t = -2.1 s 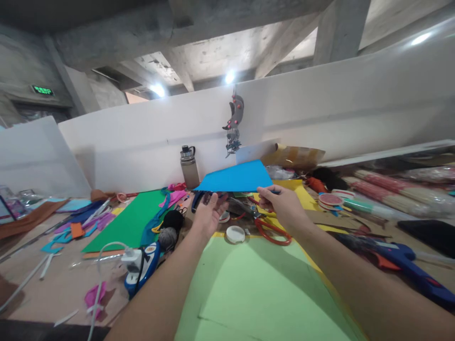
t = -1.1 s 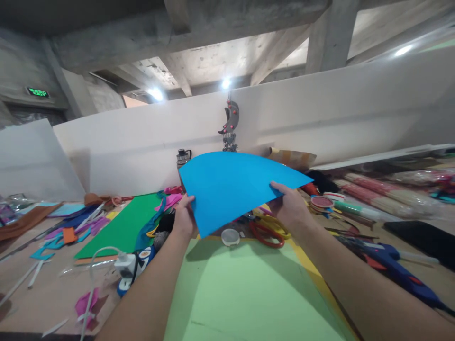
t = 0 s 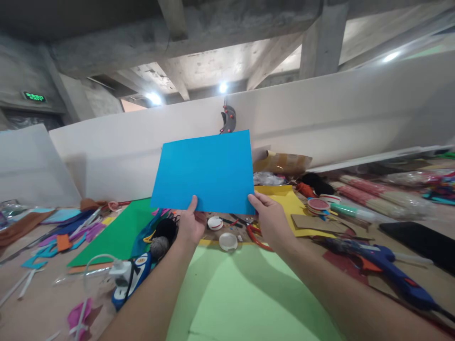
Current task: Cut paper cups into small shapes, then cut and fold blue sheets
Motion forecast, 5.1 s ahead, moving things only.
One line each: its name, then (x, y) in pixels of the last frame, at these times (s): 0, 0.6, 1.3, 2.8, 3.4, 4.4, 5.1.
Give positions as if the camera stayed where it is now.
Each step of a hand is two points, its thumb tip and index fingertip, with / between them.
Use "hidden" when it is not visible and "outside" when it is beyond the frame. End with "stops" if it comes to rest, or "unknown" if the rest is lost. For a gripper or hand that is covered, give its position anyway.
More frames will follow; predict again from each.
blue sheet: (206, 173) (208, 182) (218, 195) (232, 181) (234, 182) (229, 186) (227, 188)
left hand: (198, 196)/(194, 188) (215, 204)/(209, 194) (189, 200)/(190, 198) (189, 194)/(186, 193) (201, 198)/(196, 197) (203, 203)/(198, 205) (206, 203)/(200, 205)
right hand: (247, 195)/(245, 193) (234, 206)/(237, 207) (254, 192)/(254, 184) (273, 185)/(275, 183) (261, 185)/(264, 185) (251, 197)/(258, 198) (250, 198)/(260, 200)

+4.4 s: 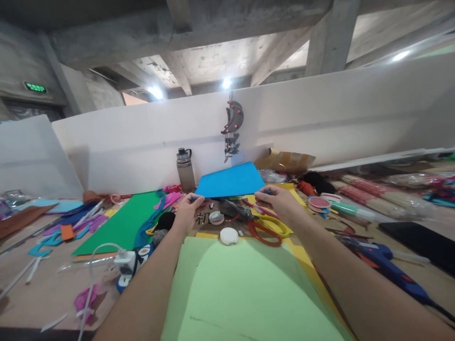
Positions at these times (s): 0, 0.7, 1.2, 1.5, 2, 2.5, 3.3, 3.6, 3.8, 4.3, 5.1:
left hand: (205, 197)/(200, 199) (208, 198)/(202, 200) (206, 198)/(195, 198) (206, 195)/(201, 193) (222, 195)/(220, 196) (220, 195)/(203, 184) (222, 195)/(218, 191) (225, 195)/(221, 194) (225, 195)/(221, 195) (212, 192)/(193, 180) (219, 197)/(215, 195)
right hand: (253, 192)/(259, 194) (252, 193)/(262, 196) (247, 198)/(252, 195) (247, 197)/(251, 197) (243, 200)/(248, 199) (248, 195)/(254, 197) (248, 196)/(255, 197) (245, 199)/(252, 200) (243, 199)/(252, 201) (248, 194)/(257, 198) (246, 198)/(253, 200)

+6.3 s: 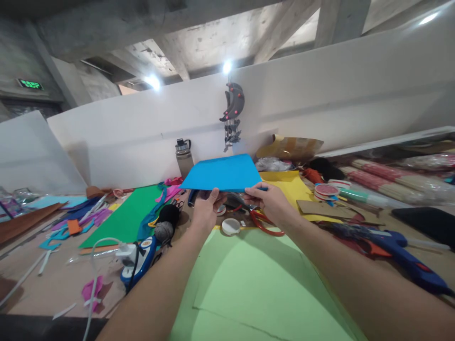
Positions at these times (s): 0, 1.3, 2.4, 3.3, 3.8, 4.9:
blue sheet: (223, 174) (230, 171) (243, 172) (243, 174) (245, 174) (248, 174)
left hand: (219, 186)/(211, 181) (200, 180)/(195, 183) (213, 187)/(209, 191) (222, 193)/(218, 197) (223, 192)/(213, 190) (225, 193)/(221, 191)
right hand: (245, 187)/(253, 191) (256, 179)/(263, 180) (246, 183)/(248, 183) (245, 186)/(244, 191) (242, 188)/(244, 193) (242, 188)/(245, 192)

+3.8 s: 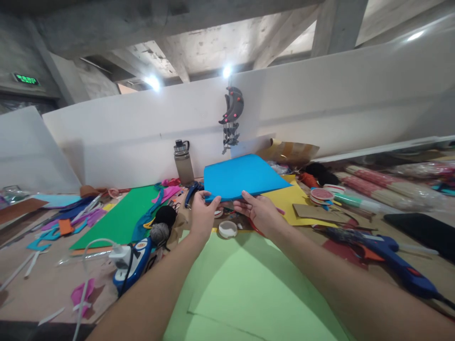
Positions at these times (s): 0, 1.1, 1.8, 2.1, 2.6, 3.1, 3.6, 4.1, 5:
left hand: (221, 194)/(210, 192) (222, 195)/(219, 194) (220, 195)/(219, 194) (223, 197)/(222, 195) (225, 196)/(225, 194) (226, 195)/(227, 194) (229, 198)/(225, 196) stops

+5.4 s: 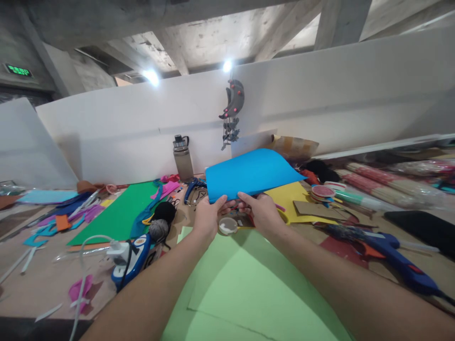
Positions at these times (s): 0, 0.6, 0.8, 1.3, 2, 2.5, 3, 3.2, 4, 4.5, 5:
blue sheet: (250, 173) (251, 173) (249, 174) (246, 174) (247, 172) (244, 173) (246, 174) (245, 174) (234, 163) (229, 160) (228, 161)
left hand: (229, 195)/(224, 192) (226, 192)/(226, 191) (224, 191)/(224, 190) (214, 188)/(217, 187) (227, 195)/(230, 192) (232, 195)/(235, 192) (228, 195)/(232, 192) (230, 197)/(231, 188) (221, 191)/(217, 178) (219, 190)/(212, 180) (218, 190)/(213, 183)
right hand: (235, 192)/(242, 196) (236, 191)/(241, 193) (237, 190)/(240, 192) (240, 187)/(244, 191) (231, 197)/(236, 200) (232, 195)/(237, 199) (232, 196)/(236, 200) (232, 196)/(236, 199) (234, 194)/(238, 196) (243, 176)/(242, 177) (309, 188)/(323, 181)

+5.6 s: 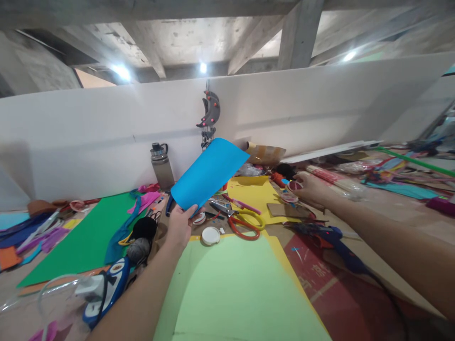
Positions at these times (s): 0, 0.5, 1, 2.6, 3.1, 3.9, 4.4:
red tape roll: (296, 185) (291, 190) hidden (266, 183) (267, 183) (258, 181) hidden
round paper cup piece with blue tabs: (289, 197) (288, 197) hidden (259, 192) (259, 191) (251, 187) (251, 187)

